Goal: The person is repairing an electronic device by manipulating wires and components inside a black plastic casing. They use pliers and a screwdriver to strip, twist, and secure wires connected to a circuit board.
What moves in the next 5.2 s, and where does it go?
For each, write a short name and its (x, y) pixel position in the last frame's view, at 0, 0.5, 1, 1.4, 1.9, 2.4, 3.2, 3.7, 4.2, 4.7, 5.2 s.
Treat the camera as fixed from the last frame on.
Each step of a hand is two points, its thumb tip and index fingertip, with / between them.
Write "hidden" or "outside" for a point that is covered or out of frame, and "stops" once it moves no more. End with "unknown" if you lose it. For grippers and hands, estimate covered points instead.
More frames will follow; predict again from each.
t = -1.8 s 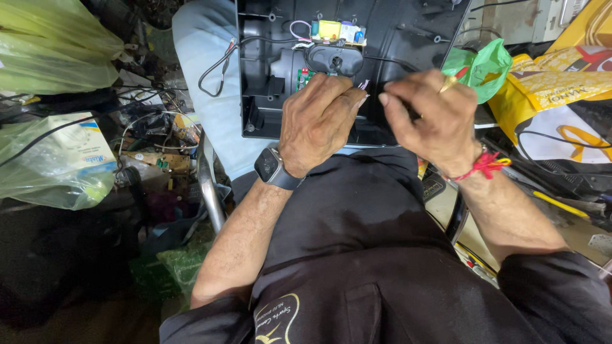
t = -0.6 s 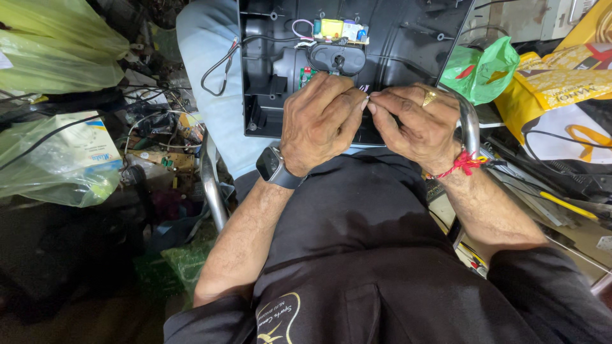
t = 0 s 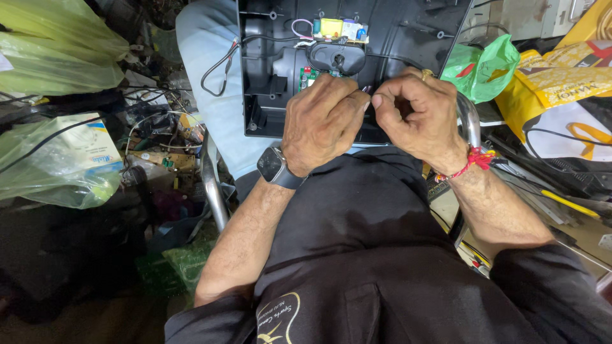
left hand: (365, 103)/(359, 99) (359, 103)/(356, 97) (365, 99)/(359, 93) (365, 101)/(359, 96) (353, 101)/(352, 94) (357, 100)/(354, 94) (354, 99)/(352, 96) (359, 99)/(357, 92) (360, 97)/(355, 94) (362, 100)/(358, 94) (363, 103)/(360, 94)
right hand: (378, 96)/(384, 97) (379, 90)/(377, 96) (379, 96)/(376, 90) (387, 99)/(376, 91) (369, 99)/(374, 100) (385, 94)/(385, 81) (374, 109)/(365, 93) (371, 99)/(374, 88) (378, 91)/(385, 88) (374, 101)/(381, 97) (377, 101)/(382, 95)

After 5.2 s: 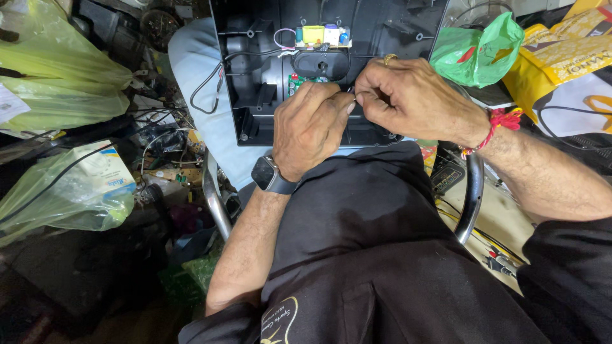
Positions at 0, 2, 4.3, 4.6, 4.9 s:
yellow soldering iron: hidden hidden hidden (546, 76) (464, 105)
left hand: (350, 105)/(346, 97) (343, 99)/(341, 97) (343, 95)/(339, 93) stops
right hand: (365, 101)/(369, 95) (471, 58)/outside unknown

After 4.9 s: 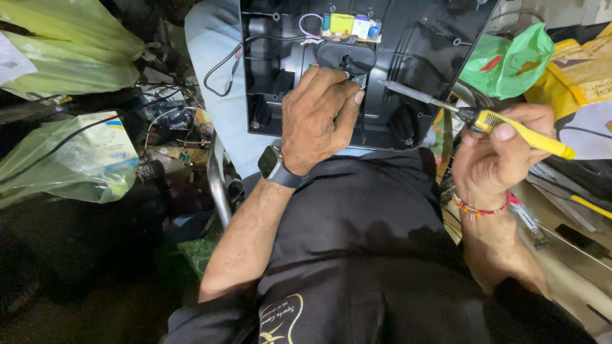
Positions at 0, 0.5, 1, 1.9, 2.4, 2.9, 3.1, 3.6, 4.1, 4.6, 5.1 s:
yellow soldering iron: (483, 119) (470, 122) (467, 126) (461, 130) (490, 122) outside outside hidden hidden hidden hidden
left hand: (359, 93)/(356, 88) (360, 93)/(355, 89) (360, 93)/(356, 88) (359, 92)/(355, 89) (358, 93)/(354, 90) (358, 93)/(355, 91) (354, 94)/(352, 90) (351, 94)/(352, 92) (357, 91)/(353, 86) (355, 85)/(355, 75) (351, 81)/(352, 70)
right hand: (510, 127)/(508, 122) (492, 132)/(502, 125) (485, 133)/(499, 126) (472, 141)/(494, 126) (515, 130)/(525, 120) outside outside unknown

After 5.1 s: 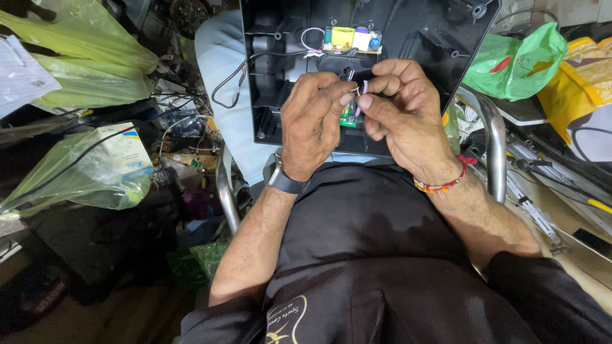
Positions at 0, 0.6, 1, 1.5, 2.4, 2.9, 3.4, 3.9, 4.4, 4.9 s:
left hand: (352, 93)/(352, 82) (348, 94)/(351, 90) (353, 94)/(354, 87) (358, 103)/(355, 86) (357, 100)/(351, 96) (360, 98)/(352, 94) (348, 93)/(343, 89) (348, 105)/(347, 88) (336, 105)/(338, 74) (347, 97)/(349, 93)
right hand: (367, 99)/(378, 70) (377, 100)/(394, 71) (380, 99)/(390, 73) (391, 90)/(391, 69) (372, 91)/(391, 58) (374, 100)/(378, 95) (385, 88)/(379, 83) (380, 87)/(382, 85) (379, 84)/(380, 82) (369, 102)/(373, 95)

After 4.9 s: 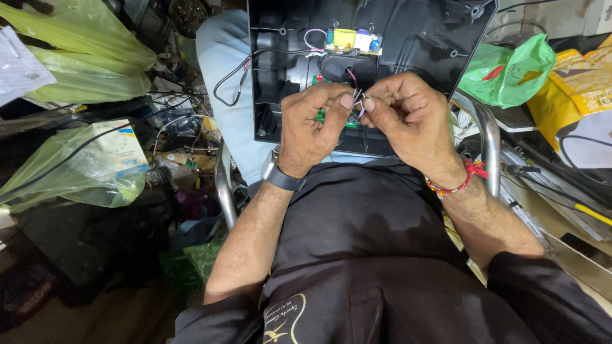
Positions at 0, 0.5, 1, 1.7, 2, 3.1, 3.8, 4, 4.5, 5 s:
thin purple and white wires: (360, 99) (364, 102) (366, 100) (370, 103) (370, 105) (375, 109) (368, 109) stops
left hand: (349, 97)/(350, 93) (361, 104)/(357, 99) (363, 105)/(363, 94) (368, 105)/(360, 102) (369, 107)/(363, 103) (374, 115)/(368, 105) (367, 103)/(366, 97) (371, 108)/(369, 103) (371, 109)/(367, 107) (364, 105)/(361, 105)
right hand: (369, 103)/(373, 96) (371, 102)/(375, 96) (370, 100)/(373, 95) (379, 97)/(385, 90) (376, 100)/(384, 93) (384, 103)/(420, 93) (382, 104)/(414, 89) (383, 103)/(414, 92) (379, 106)/(412, 91) (380, 99)/(406, 81)

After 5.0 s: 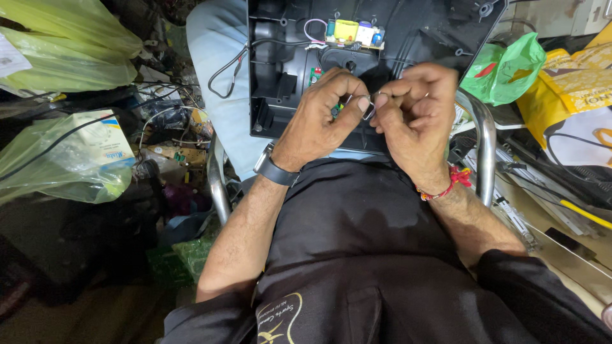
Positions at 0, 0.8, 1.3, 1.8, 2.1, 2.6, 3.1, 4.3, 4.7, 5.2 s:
left hand: (365, 102)/(362, 101) (369, 101)/(368, 97) (371, 102)/(370, 94) (373, 104)/(372, 94) (373, 106)/(369, 96) (368, 106)/(366, 102) (367, 105)/(364, 100) (370, 106)/(371, 92) (370, 107)/(370, 98) (369, 110)/(365, 106)
right hand: (381, 96)/(408, 77) (381, 96)/(411, 78) (384, 97)/(413, 91) (382, 94)/(415, 91) (382, 94)/(408, 89) (379, 100)/(388, 86) (371, 108)/(381, 95) (381, 101)/(406, 81) (380, 104)/(408, 89) (394, 102)/(413, 75)

